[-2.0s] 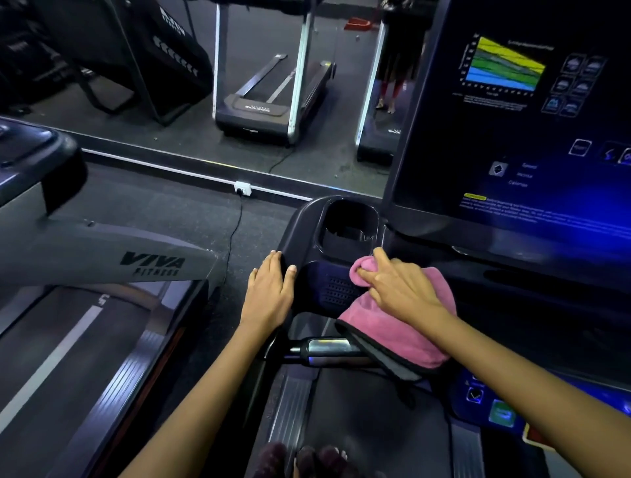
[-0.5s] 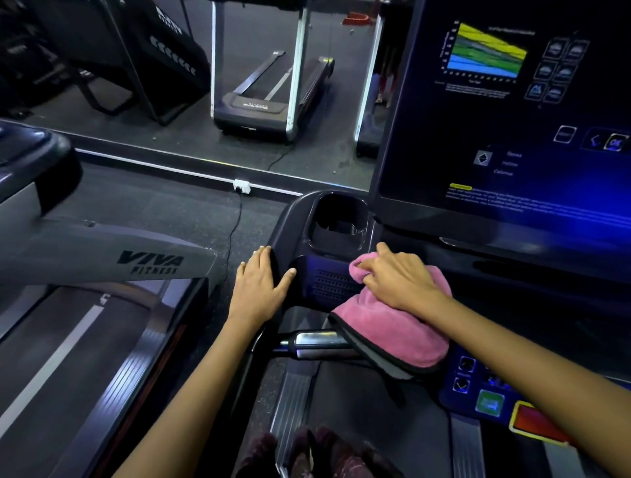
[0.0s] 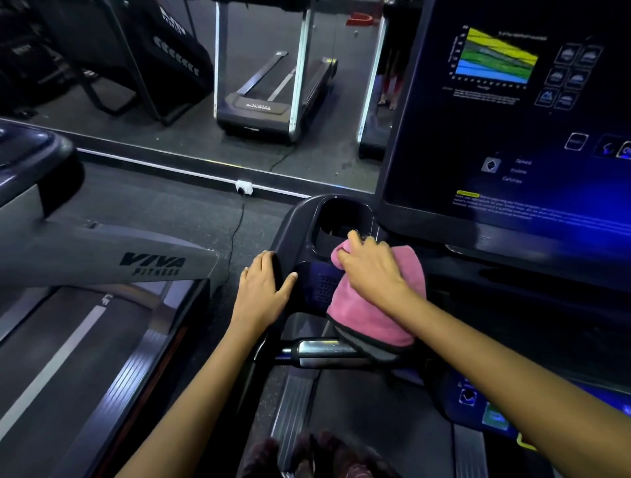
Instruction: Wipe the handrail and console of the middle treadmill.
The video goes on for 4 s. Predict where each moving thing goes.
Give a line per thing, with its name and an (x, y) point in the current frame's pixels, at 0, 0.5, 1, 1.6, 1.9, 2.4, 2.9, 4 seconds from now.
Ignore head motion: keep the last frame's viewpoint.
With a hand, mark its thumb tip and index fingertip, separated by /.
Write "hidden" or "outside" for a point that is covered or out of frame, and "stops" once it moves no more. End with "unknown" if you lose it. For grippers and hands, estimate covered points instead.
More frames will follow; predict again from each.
pink cleaning cloth: (377, 300) (341, 267) (352, 280) (370, 258) (363, 277) (338, 267) (341, 262) (336, 247)
left hand: (292, 272)/(273, 255) (291, 269)/(274, 257) (288, 272)/(272, 253) (291, 268)/(267, 244) (307, 278)/(277, 244) (293, 258)/(277, 255) (296, 234)/(293, 223) (291, 229)/(293, 223)
right hand: (354, 258)/(342, 255) (327, 237)/(322, 238) (321, 248)/(329, 250) (343, 270)/(352, 258) (330, 240)/(329, 235) (327, 227)/(327, 228) (336, 234)/(339, 222) (331, 220)/(336, 212)

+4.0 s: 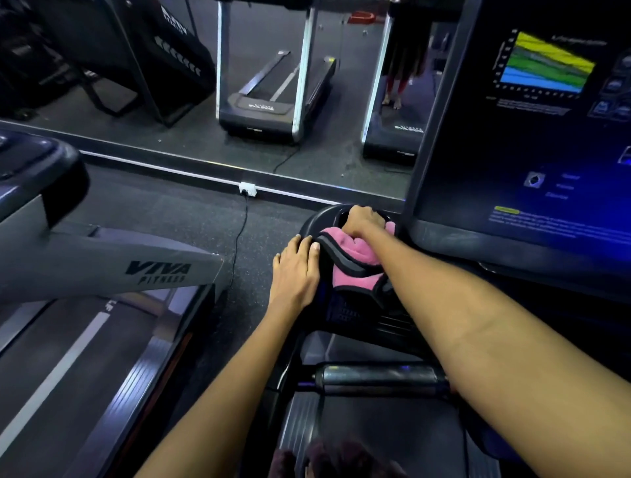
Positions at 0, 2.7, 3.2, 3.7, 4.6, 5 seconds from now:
pink cleaning cloth: (355, 259) (334, 204) (322, 216) (311, 228) (366, 297) (351, 299)
left hand: (312, 245)/(312, 237) (332, 274)/(298, 242) (339, 269)/(297, 239) (326, 308)/(279, 267) (305, 362)/(263, 313) (302, 360)/(262, 314)
right hand: (350, 232)/(354, 222) (353, 199)/(354, 193) unknown

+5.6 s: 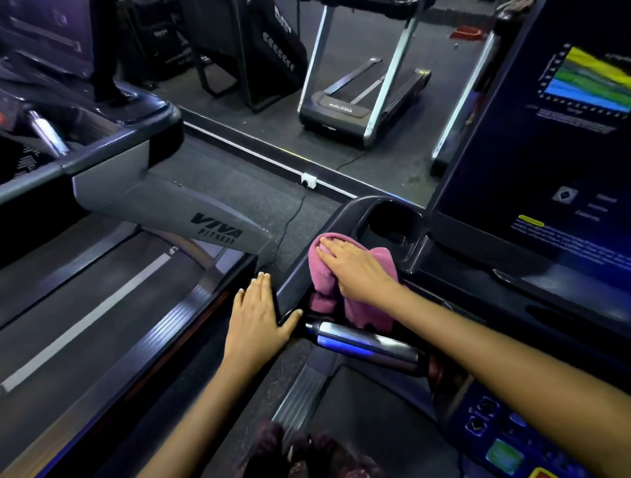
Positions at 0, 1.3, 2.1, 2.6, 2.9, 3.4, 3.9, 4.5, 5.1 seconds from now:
pink cleaning cloth: (353, 281) (331, 282) (307, 308) (284, 336) (272, 389) (247, 421) (236, 436) (237, 463) (236, 467)
left hand: (299, 309)/(264, 272) (288, 340)/(236, 310) (223, 413)/(166, 375) (213, 450)/(158, 403) (208, 446)/(160, 417) outside/(132, 469) outside outside outside
right hand: (339, 273)/(317, 241) (284, 276)/(292, 276) (243, 327)/(255, 305) (224, 351)/(241, 330) (204, 404)/(223, 377) (176, 410)/(198, 390) (162, 429)/(179, 405) outside/(184, 450) (160, 477)/(172, 452)

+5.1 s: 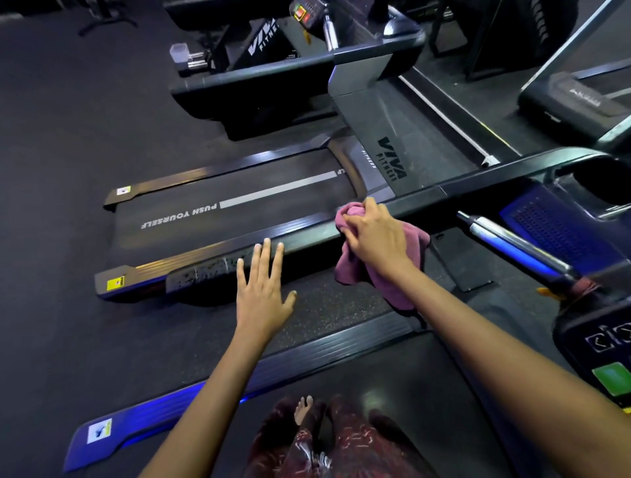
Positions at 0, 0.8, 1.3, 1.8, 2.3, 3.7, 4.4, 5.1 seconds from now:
pink cleaning cloth: (381, 254) (363, 250) (360, 264) (342, 265) (324, 270) (261, 296) (252, 297) (221, 302)
left hand: (291, 304)/(276, 249) (277, 298)/(277, 242) (285, 294)/(277, 242) (281, 289)/(272, 240) (268, 300)/(257, 249) (212, 343)/(204, 284) (180, 341)/(173, 289) (156, 319)/(143, 270)
right hand: (344, 226)/(351, 223) (334, 252)/(327, 227) (330, 245)/(331, 230) (310, 241)/(314, 230) (290, 241)/(297, 229) (230, 276)/(230, 256) (220, 270)/(227, 257) (193, 299)/(193, 289)

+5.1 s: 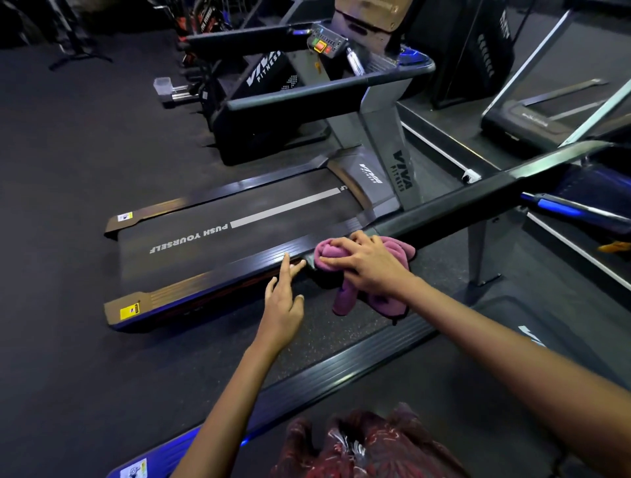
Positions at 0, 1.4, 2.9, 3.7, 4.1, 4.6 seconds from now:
pink cleaning cloth: (365, 273) (399, 263) (376, 271) (329, 293) (345, 288) (362, 281)
left hand: (298, 296)/(287, 251) (348, 283)/(323, 258) (366, 270)/(362, 238) (352, 247)/(366, 235) (354, 251)/(366, 235) (357, 260)/(367, 234)
right hand: (342, 271)/(327, 267) (375, 231)/(373, 222) (371, 244)/(383, 237) (354, 265)/(367, 259) (371, 263)/(386, 257) (383, 251)/(395, 244)

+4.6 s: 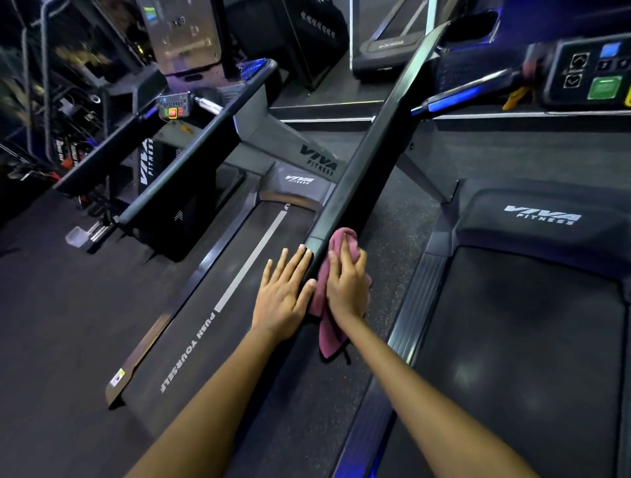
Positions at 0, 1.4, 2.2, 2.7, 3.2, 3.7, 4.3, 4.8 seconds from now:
pink cleaning cloth: (336, 291) (366, 240) (371, 224) (379, 212) (385, 208) (388, 197) (394, 193) (399, 179)
left hand: (313, 279)/(307, 247) (353, 222)/(340, 198) (347, 190)/(336, 178) (365, 168)/(361, 161) (382, 156)/(367, 142) (387, 158)/(365, 139) (391, 159)/(372, 137) (401, 141)/(373, 139)
right hand: (332, 251)/(340, 236) (352, 210)/(358, 193) (368, 184)/(373, 175) (373, 174)/(377, 163) (380, 174)/(383, 163) (385, 163)/(388, 154) (394, 154)/(398, 145) (396, 142)/(399, 133)

